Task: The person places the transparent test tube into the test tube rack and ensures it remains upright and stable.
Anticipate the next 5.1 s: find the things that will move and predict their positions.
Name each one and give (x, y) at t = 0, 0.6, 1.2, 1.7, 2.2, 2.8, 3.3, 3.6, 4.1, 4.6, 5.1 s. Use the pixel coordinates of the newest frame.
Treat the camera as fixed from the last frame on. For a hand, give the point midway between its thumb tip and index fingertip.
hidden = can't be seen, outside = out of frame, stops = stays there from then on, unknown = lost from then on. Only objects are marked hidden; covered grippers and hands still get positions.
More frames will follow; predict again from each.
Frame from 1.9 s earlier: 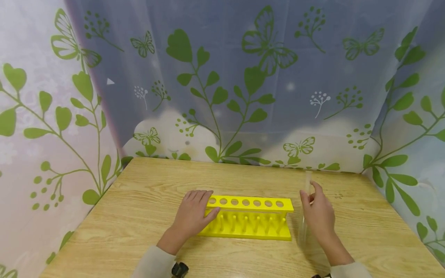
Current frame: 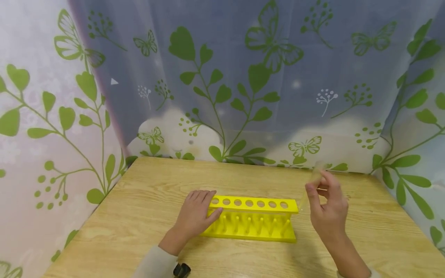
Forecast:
transparent test tube: (310, 186) (309, 186) (307, 186) (306, 188) (304, 187) (302, 187) stops
right hand: (309, 175) (308, 177) (308, 178) (307, 178) (305, 179) (303, 179) stops

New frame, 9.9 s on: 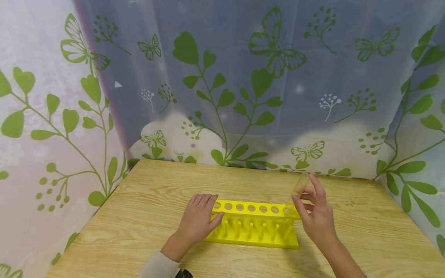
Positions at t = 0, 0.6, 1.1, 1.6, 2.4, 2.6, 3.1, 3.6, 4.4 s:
transparent test tube: (296, 195) (294, 197) (293, 198) (292, 199) (291, 202) stops

